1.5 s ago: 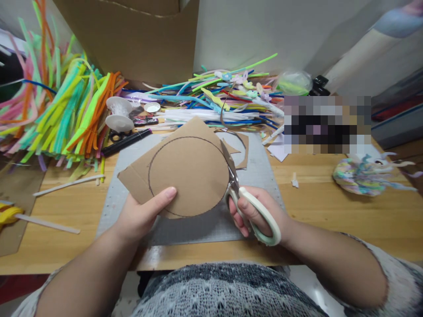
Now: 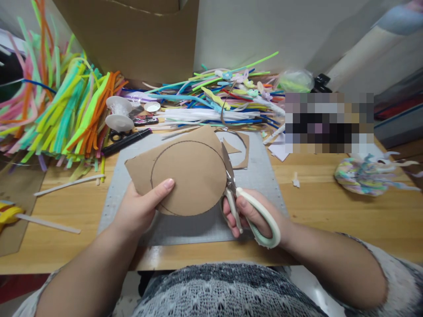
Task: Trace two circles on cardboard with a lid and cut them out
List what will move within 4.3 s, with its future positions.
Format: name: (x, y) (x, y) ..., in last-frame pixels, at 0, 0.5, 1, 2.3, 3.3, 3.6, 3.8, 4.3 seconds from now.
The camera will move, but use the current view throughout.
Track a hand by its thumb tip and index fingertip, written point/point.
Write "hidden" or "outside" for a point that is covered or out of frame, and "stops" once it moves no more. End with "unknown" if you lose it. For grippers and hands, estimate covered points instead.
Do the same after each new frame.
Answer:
right hand: (235, 198)/(227, 212) (232, 200)/(230, 214) (229, 204)/(234, 216) (240, 200)/(232, 212) (233, 208)/(234, 212) (235, 210)/(233, 213) stops

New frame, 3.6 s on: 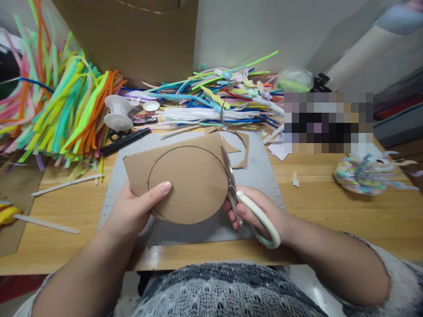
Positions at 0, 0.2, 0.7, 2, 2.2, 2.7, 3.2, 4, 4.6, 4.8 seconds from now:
left hand: (172, 182)/(163, 156) (173, 183)/(162, 156) (170, 183)/(164, 161) (168, 183)/(164, 162) (157, 175)/(163, 159) (176, 180)/(165, 156) (176, 185)/(166, 159) stops
right hand: (234, 210)/(232, 213) (236, 209)/(232, 214) (237, 210)/(233, 214) (231, 209)/(236, 218) (228, 206)/(234, 215) (229, 202)/(223, 213) (236, 206)/(227, 213) (229, 208)/(227, 213) (230, 209)/(229, 217) (235, 213)/(227, 216)

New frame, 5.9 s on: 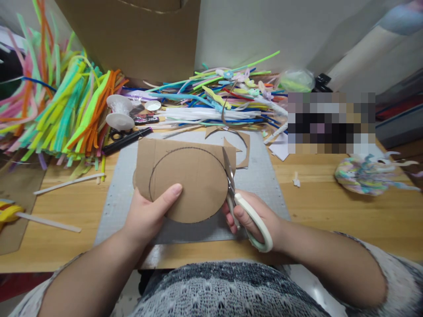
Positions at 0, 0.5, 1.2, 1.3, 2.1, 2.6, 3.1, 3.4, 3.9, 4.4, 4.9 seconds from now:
left hand: (177, 186)/(165, 162) (175, 186)/(161, 158) (173, 183)/(162, 157) (173, 183)/(162, 156) (177, 186)/(171, 159) (174, 187)/(169, 165) (175, 186)/(170, 161) (175, 183)/(171, 163) (176, 179)/(180, 171) (184, 184)/(180, 162) (183, 187)/(178, 165)
right hand: (232, 210)/(229, 216) (231, 211)/(231, 217) (229, 209)/(234, 219) (231, 208)/(232, 217) (234, 205)/(231, 218) (232, 209)/(235, 219) (229, 206)/(234, 219) (229, 208)/(236, 219) (223, 200)/(224, 210) (234, 195)/(222, 213) (233, 212)/(224, 216)

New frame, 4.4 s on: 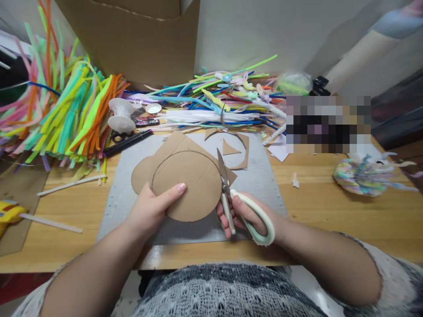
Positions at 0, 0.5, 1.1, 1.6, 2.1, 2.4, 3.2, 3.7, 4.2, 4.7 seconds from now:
left hand: (184, 185)/(180, 164) (183, 188)/(178, 167) (183, 189)/(175, 166) (182, 188)/(175, 166) (180, 189)/(176, 166) (181, 192)/(176, 168) (183, 192)/(178, 166) (180, 191)/(175, 166) (178, 192)/(173, 169) (182, 191)/(178, 166)
right hand: (232, 195)/(221, 214) (232, 212)/(223, 217) (230, 212)/(226, 220) (229, 212)/(228, 221) (234, 215)/(228, 219) (233, 213)/(227, 221) (235, 218)/(231, 223) (234, 218)/(235, 225) (235, 214)/(230, 221) (234, 211)/(230, 218)

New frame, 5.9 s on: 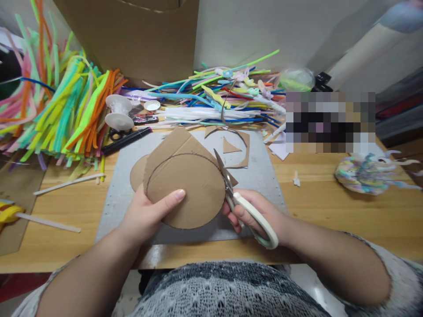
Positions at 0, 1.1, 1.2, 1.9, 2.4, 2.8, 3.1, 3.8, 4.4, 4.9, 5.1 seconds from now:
cardboard piece with traced circle: (186, 186) (186, 187) (186, 188) (185, 177) (180, 177) (177, 177) (178, 179) (185, 182) stops
left hand: (185, 190)/(180, 165) (183, 192)/(180, 167) (182, 192)/(180, 168) (170, 178)/(178, 169) (177, 181)/(172, 162) (176, 182)/(169, 160) (178, 183)/(175, 167) (182, 184)/(178, 166) stops
right hand: (232, 210)/(230, 215) (234, 215)/(233, 220) (235, 216)/(234, 221) (229, 207)/(234, 216) (230, 208)/(222, 216) (240, 191)/(219, 221) (245, 192)/(228, 221) (239, 216)/(222, 219) (235, 215)/(226, 219) (236, 218)/(228, 223) (236, 219)/(230, 223)

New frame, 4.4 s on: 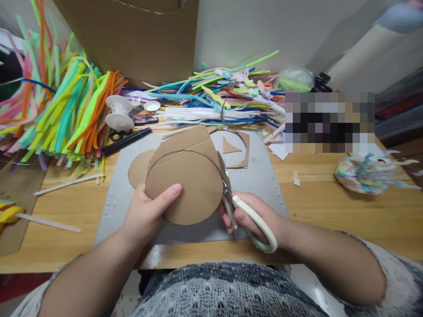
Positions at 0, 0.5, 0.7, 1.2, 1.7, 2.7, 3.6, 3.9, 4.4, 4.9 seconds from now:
cardboard piece with traced circle: (184, 182) (185, 183) (185, 183) (182, 183) (186, 187) (185, 190) (185, 173) (184, 183) (188, 186) (188, 187)
left hand: (182, 185)/(178, 167) (184, 185)/(180, 167) (181, 186)/(178, 167) (179, 185)/(176, 167) (183, 190)/(185, 176) (181, 192)/(182, 175) (175, 177)/(179, 168) (184, 184)/(183, 174) (187, 187)/(186, 178) (187, 187)/(186, 177)
right hand: (234, 214)/(226, 219) (235, 218)/(228, 223) (236, 218)/(230, 223) (232, 216)/(231, 223) (234, 208)/(227, 220) (234, 217)/(236, 225) (224, 207)/(228, 212) (231, 212)/(224, 219) (235, 215)/(227, 222) (231, 215)/(229, 221)

